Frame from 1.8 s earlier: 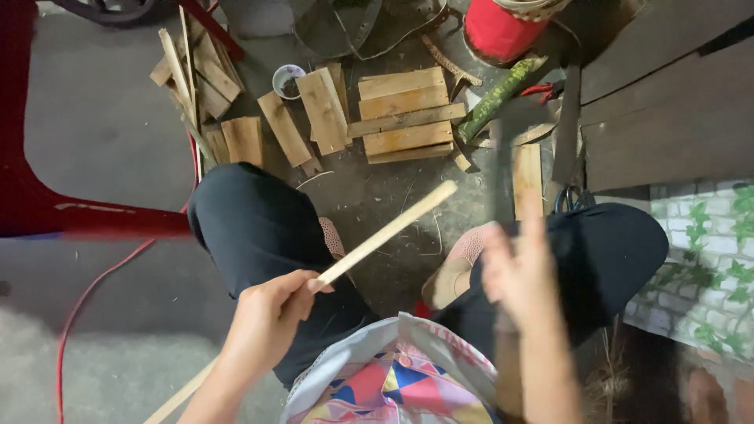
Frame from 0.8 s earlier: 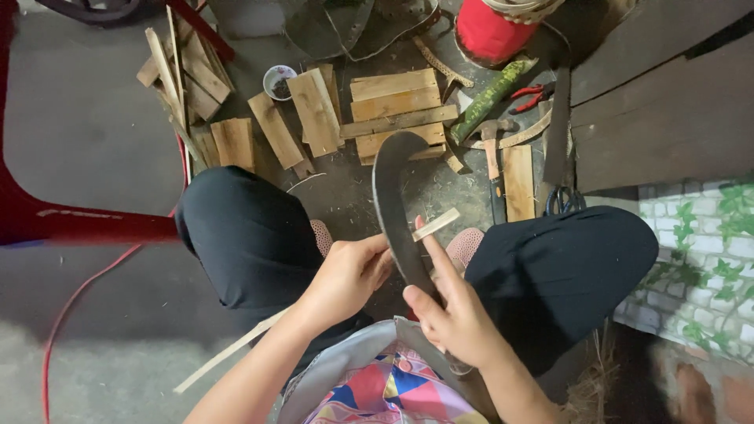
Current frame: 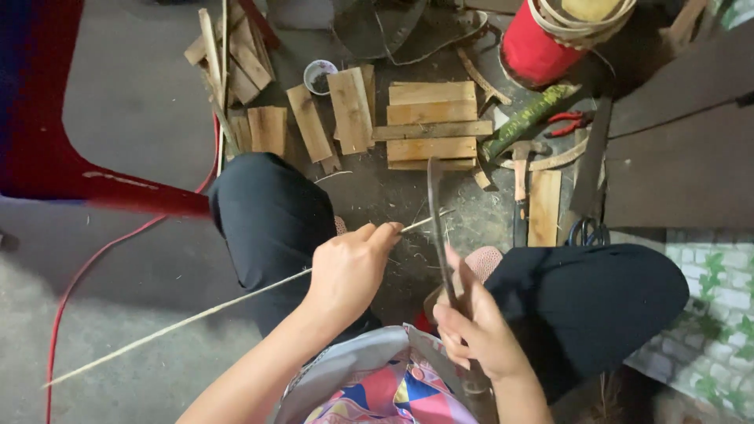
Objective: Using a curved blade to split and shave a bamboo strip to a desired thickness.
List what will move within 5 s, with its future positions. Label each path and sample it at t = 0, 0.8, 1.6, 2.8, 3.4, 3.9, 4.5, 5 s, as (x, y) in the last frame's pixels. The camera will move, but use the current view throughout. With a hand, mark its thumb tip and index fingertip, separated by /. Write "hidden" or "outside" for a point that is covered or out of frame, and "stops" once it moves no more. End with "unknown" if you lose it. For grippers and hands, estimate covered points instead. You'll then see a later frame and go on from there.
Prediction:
long pale bamboo strip: (271, 287) (307, 266) (251, 281) (339, 272) (361, 266) (383, 254) (400, 244) (201, 111)
dark curved blade: (445, 265) (483, 254) (480, 257) (466, 302) (598, 297) (629, 277) (577, 203) (551, 203)
left hand: (396, 237)/(393, 231) (433, 258)/(431, 228) (157, 303)/(183, 303) (360, 264)/(352, 275) (366, 269)/(357, 281) (378, 264)/(374, 268) (410, 246)/(399, 254) (174, 144)/(233, 177)
right hand: (434, 307)/(443, 245) (490, 285)/(471, 237) (483, 286)/(466, 236) (448, 335)/(457, 271) (582, 371)/(551, 290) (609, 286)/(614, 285) (595, 235)/(601, 234) (617, 245)/(631, 231)

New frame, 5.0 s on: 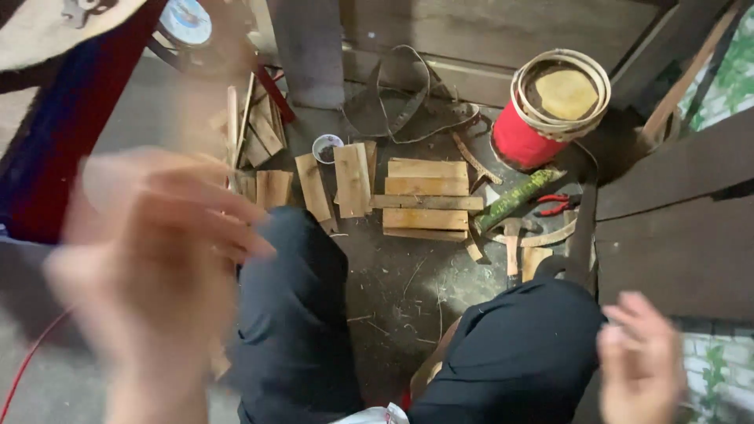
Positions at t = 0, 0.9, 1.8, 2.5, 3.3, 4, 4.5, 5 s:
long pale bamboo strip: (210, 177) (399, 388) outside outside (401, 350) (370, 354) (380, 352) (385, 354)
left hand: (180, 203)/(229, 236) (242, 305)/(229, 289) (297, 320)/(271, 278) (301, 317)/(310, 342) (184, 232)/(194, 194) (392, 357)/(382, 361) (382, 353)/(373, 360) (386, 357)/(380, 359)
right hand: (611, 329)/(624, 315) (602, 403)/(626, 384) (537, 377)/(558, 336) (556, 372)/(499, 380) (699, 383)/(671, 378) (555, 288)/(525, 298) (510, 308)/(471, 304) (510, 302)/(468, 301)

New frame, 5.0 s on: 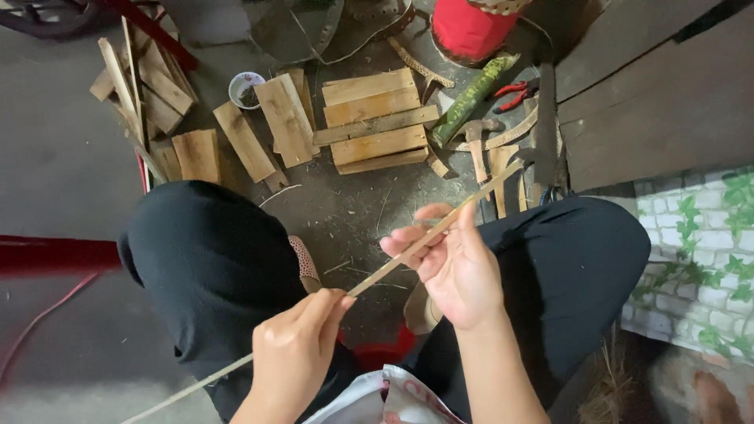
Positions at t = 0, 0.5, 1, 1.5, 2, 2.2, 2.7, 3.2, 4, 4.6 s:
long pale bamboo strip: (342, 300) (367, 313) (359, 313) (289, 273) (267, 268) (270, 262) (287, 254) (265, 294) (272, 274) (324, 280)
dark curved blade: (512, 184) (512, 184) (512, 184) (512, 184) (512, 184) (512, 184) (512, 184) (512, 184) (512, 184) (562, 188)
left hand: (347, 303)/(341, 307) (379, 316)/(370, 317) (365, 323)/(366, 321) (300, 277)/(272, 263) (239, 267)/(225, 286) (252, 266)/(241, 281) (271, 277)/(261, 290) (269, 302)/(250, 290) (275, 280)/(275, 265) (358, 267)/(362, 257)
right hand: (469, 205)/(421, 216) (486, 205)/(436, 230) (501, 208)/(491, 180) (472, 251)/(509, 263) (481, 274)/(497, 284) (471, 250)/(483, 282) (459, 238)/(469, 279) (458, 293)/(480, 309) (531, 246)/(532, 253) (481, 280)/(485, 277)

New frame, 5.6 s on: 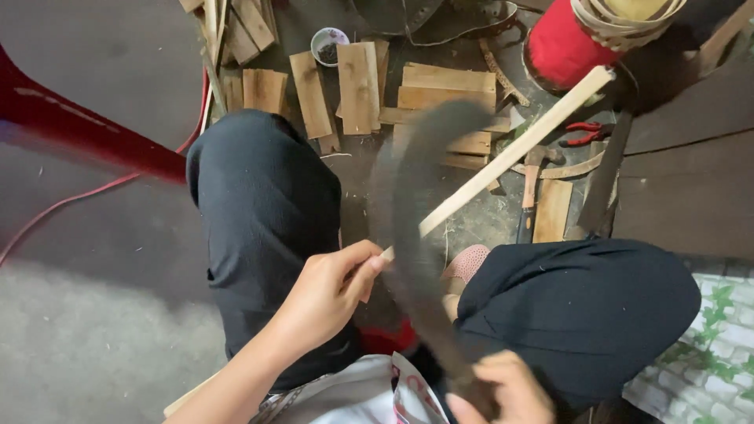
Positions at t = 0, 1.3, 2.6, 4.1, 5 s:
long pale bamboo strip: (386, 256) (383, 270) (408, 305) (319, 329) (374, 281)
dark curved blade: (412, 271) (423, 269) (387, 319) (391, 336) (310, 254)
left hand: (375, 261)/(381, 281) (380, 284)/(387, 288) (381, 319)/(370, 335) (313, 340)/(305, 365) (334, 306)/(328, 326)
right hand: (461, 395)/(477, 374) (431, 314)/(434, 254) (395, 367)/(413, 290) (406, 397)/(429, 302) (350, 343)/(357, 274)

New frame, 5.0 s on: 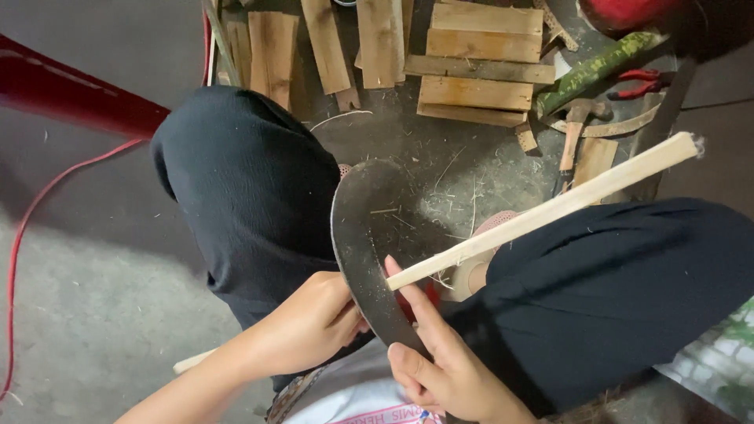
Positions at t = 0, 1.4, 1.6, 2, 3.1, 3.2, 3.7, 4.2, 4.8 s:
long pale bamboo strip: (412, 273) (329, 313) (361, 280) (428, 271) (333, 325) (336, 307) (405, 278) (434, 260) (413, 285)
dark curved blade: (371, 294) (516, 268) (506, 291) (409, 290) (556, 255) (566, 260) (405, 293) (411, 283) (419, 284)
left hand: (369, 300)/(363, 322) (321, 328)/(321, 351) (353, 289)/(369, 298) (389, 292)/(396, 301) (332, 329)/(330, 356) (336, 311)/(335, 337) (391, 292)/(389, 308) (407, 276)/(400, 289) (404, 297)/(423, 289)
right hand: (391, 347)/(393, 264) (510, 339)/(530, 261) (451, 381)/(496, 281) (422, 348)/(428, 260) (526, 308)/(533, 268) (535, 320)/(540, 257) (419, 349)/(424, 277) (421, 337)/(429, 270) (424, 338)/(448, 259)

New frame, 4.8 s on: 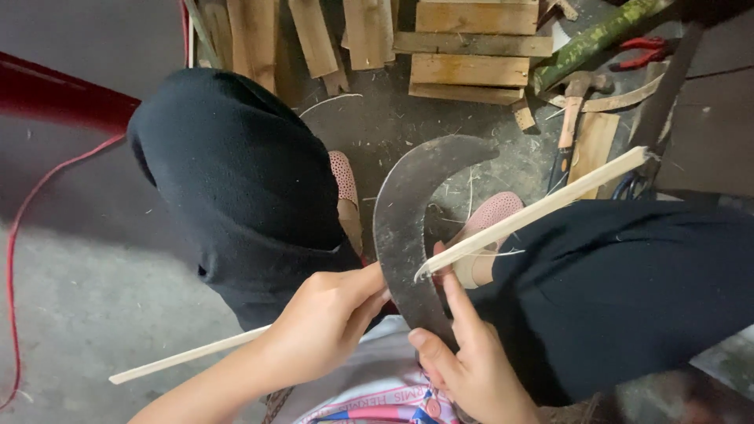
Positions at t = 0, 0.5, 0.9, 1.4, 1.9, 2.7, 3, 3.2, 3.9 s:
long pale bamboo strip: (401, 280) (338, 276) (411, 252) (429, 243) (439, 245) (430, 263) (418, 254) (421, 251) (451, 271)
dark curved blade: (409, 277) (605, 230) (415, 268) (455, 243) (393, 267) (384, 283) (440, 256) (436, 251) (387, 284)
left hand: (391, 293)/(411, 284) (338, 282)/(341, 301) (399, 265)/(402, 274) (380, 266)/(383, 285) (380, 272)/(386, 281) (360, 289)/(369, 291) (360, 273)/(363, 282) (382, 272)/(376, 279) (389, 298)/(390, 304)
right hand: (415, 332)/(438, 250) (576, 297)/(588, 205) (427, 335)/(441, 243) (455, 292)/(454, 234) (405, 327)/(414, 270) (424, 331)/(419, 287) (453, 311)/(458, 247) (443, 304)/(450, 242) (410, 352)/(420, 281)

